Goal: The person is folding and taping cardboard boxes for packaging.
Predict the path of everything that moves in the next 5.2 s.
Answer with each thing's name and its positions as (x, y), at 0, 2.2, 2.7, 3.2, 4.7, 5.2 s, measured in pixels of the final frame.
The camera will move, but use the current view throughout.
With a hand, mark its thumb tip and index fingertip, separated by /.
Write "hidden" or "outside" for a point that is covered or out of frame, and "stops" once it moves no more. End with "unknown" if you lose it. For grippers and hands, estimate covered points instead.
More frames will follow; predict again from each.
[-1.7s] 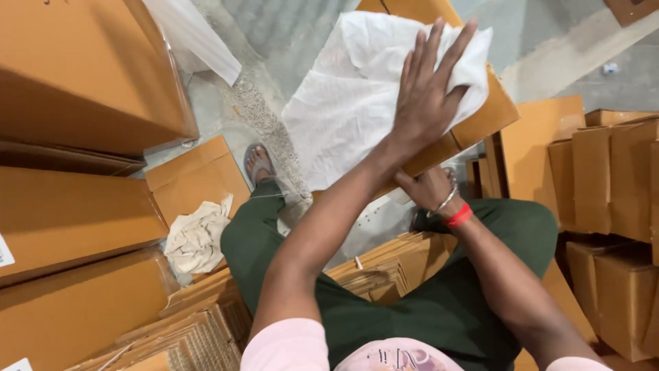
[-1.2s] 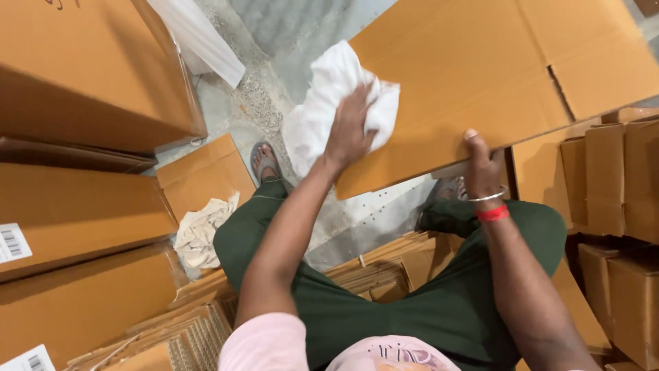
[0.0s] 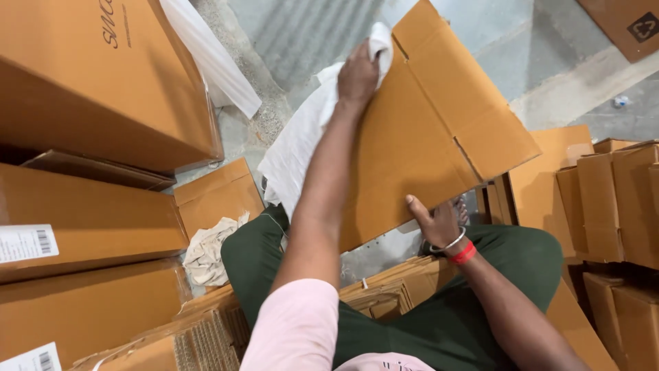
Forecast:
narrow brown cardboard box: (422, 139) (410, 178) (392, 200) (383, 193) (392, 181) (374, 196)
white cloth: (307, 134) hidden hidden hidden (206, 242) (206, 242)
clear tape roll: hidden (378, 232) (374, 242) (370, 238) (391, 224) (363, 238)
right hand: (409, 200)/(413, 191) (406, 201)/(393, 203) (396, 210)/(383, 213) (388, 205)/(382, 207) (395, 194)/(398, 202) (367, 208)/(369, 226)

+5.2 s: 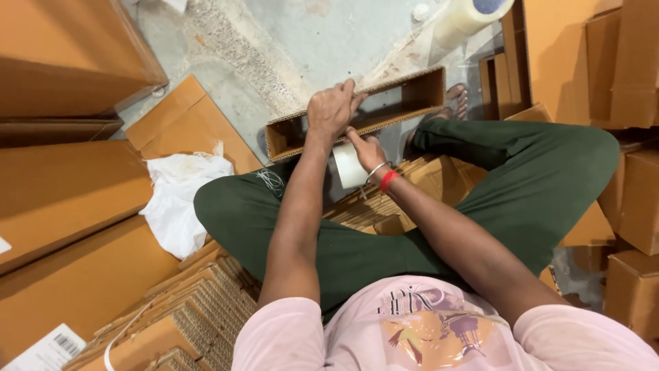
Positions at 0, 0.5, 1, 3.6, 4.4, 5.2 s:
narrow brown cardboard box: (356, 113) (358, 110) (356, 110) (369, 97) (357, 111) (353, 101)
clear tape roll: (351, 164) (501, 96) (454, 103) hidden hidden (443, 102)
left hand: (369, 97)/(347, 93) (370, 92)/(345, 93) (367, 90)/(344, 87) (144, 160)/(138, 175) (351, 144)/(301, 121) (337, 121)/(320, 108)
right hand: (350, 129)/(355, 147) (475, 77)/(484, 77) (405, 96)/(428, 90) (410, 84)/(441, 84) (400, 96)/(427, 95) (434, 85)/(436, 79)

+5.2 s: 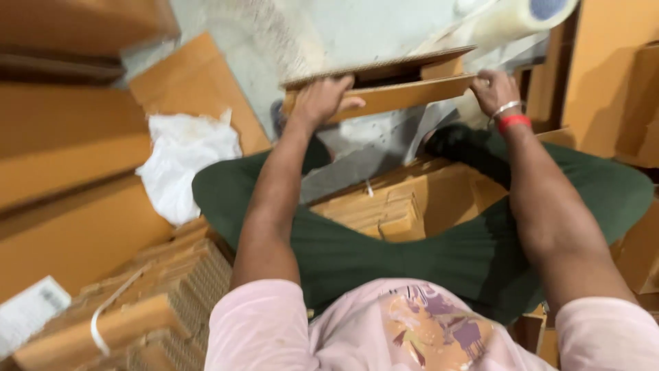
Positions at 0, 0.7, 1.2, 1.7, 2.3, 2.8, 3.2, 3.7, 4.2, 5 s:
narrow brown cardboard box: (381, 88) (374, 93) (369, 100) (373, 92) (369, 97) (370, 87) (368, 101) (371, 95) (361, 98) (361, 100)
clear tape roll: (476, 105) (432, 95) (426, 96) (426, 88) (424, 93) (420, 114) (441, 95) (499, 69) (430, 89) (430, 92)
left hand: (363, 108)/(345, 90) (356, 105)/(376, 81) (354, 118)/(366, 90) (332, 115)/(333, 84) (335, 130)/(352, 77) (339, 123)/(355, 94) (343, 130)/(354, 104) (394, 109)/(388, 60) (390, 109)/(378, 63) (440, 67)/(434, 68)
right hand: (470, 85)/(473, 78) (405, 117)/(399, 106) (399, 114)/(399, 109) (391, 108)/(397, 105) (402, 114)/(392, 103) (420, 107)/(412, 107) (468, 65)/(456, 67) (557, 47)/(550, 50) (454, 60)/(452, 61) (462, 48)/(455, 58)

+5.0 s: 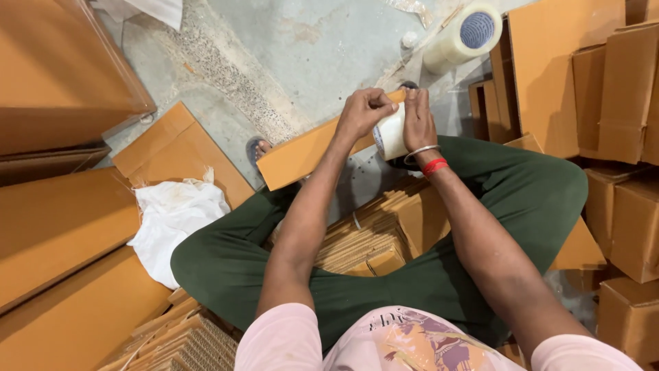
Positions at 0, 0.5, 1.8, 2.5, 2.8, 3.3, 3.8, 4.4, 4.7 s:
narrow brown cardboard box: (332, 142) (332, 142) (332, 142) (330, 135) (332, 135) (329, 137) (325, 133) (324, 134) (315, 132)
clear tape roll: (392, 132) (399, 121) (396, 136) (394, 131) (397, 133) (393, 131) (387, 129) (387, 121) (382, 108)
left hand: (397, 109)/(391, 110) (388, 89)/(388, 92) (378, 92)/(369, 80) (388, 99)/(398, 90) (389, 91)/(401, 90) (370, 95)/(373, 93) (374, 85)/(373, 97) (359, 136)/(338, 104) (354, 130)/(335, 100)
right hand: (412, 90)/(409, 98) (412, 108)/(415, 95) (393, 124)/(406, 115) (390, 117)/(406, 105) (394, 117)/(410, 107) (388, 108)/(404, 98) (382, 107)/(398, 99) (379, 95)/(401, 83) (371, 89)/(388, 96)

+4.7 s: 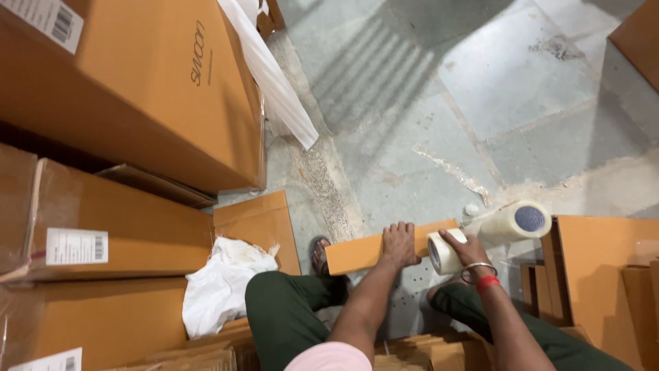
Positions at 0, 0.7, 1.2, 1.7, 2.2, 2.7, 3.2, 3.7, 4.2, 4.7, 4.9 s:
narrow brown cardboard box: (391, 247) (412, 236) (412, 229) (412, 229) (412, 229) (412, 229) (411, 231) (408, 236) (411, 234) (405, 240) (407, 241)
clear tape roll: (447, 251) (447, 273) (431, 308) (441, 304) (453, 302) (453, 239) (441, 263) (418, 290) (451, 261) (425, 269) (406, 279)
left hand: (418, 261)/(409, 232) (419, 254)/(414, 229) (469, 285)/(477, 273) (449, 274)/(446, 270) (445, 265)/(443, 263) (443, 268)/(444, 263) (449, 222)/(440, 214) (446, 226)/(439, 218) (446, 220)/(437, 215) (444, 225)/(434, 217) (447, 226)/(437, 218)
right hand: (442, 233)/(454, 245) (442, 267)/(442, 266) (450, 279)/(446, 276) (445, 281)/(444, 279) (458, 281)/(456, 284) (468, 226)/(458, 225) (467, 256)/(464, 254) (440, 283)/(436, 282) (468, 255)/(467, 254) (447, 260)/(445, 260) (424, 267)/(415, 265)

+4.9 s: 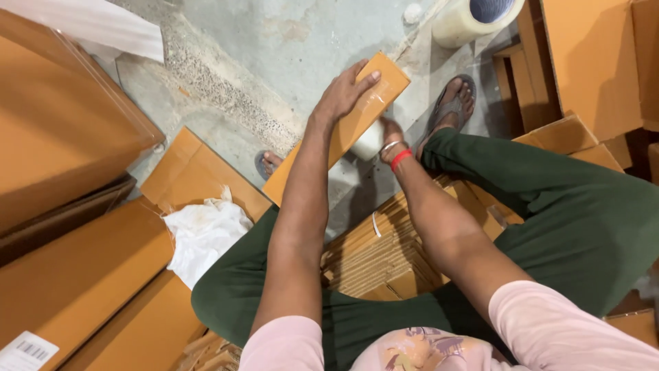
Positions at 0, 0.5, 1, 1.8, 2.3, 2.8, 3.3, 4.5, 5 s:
narrow brown cardboard box: (336, 129) (329, 136) (337, 115) (333, 120) (333, 120) (337, 114) (337, 121) (321, 130) (319, 127)
clear tape roll: (369, 140) (377, 195) (384, 187) (335, 203) (310, 188) (316, 185) (319, 189) (334, 183) (341, 176)
left hand: (378, 73)/(365, 60) (363, 103)/(314, 75) (339, 166)/(295, 123) (273, 135)/(275, 137) (292, 136)/(278, 133) (290, 143)/(277, 133) (298, 136)/(301, 140) (311, 189)/(278, 166) (318, 190)/(267, 155)
right hand: (382, 116)/(372, 118) (361, 179)/(360, 175) (372, 168)/(369, 160) (325, 205)/(328, 194) (295, 184)/(307, 179) (302, 186)/(315, 174) (307, 188)/(320, 179) (332, 192)/(334, 186) (328, 170)/(333, 169)

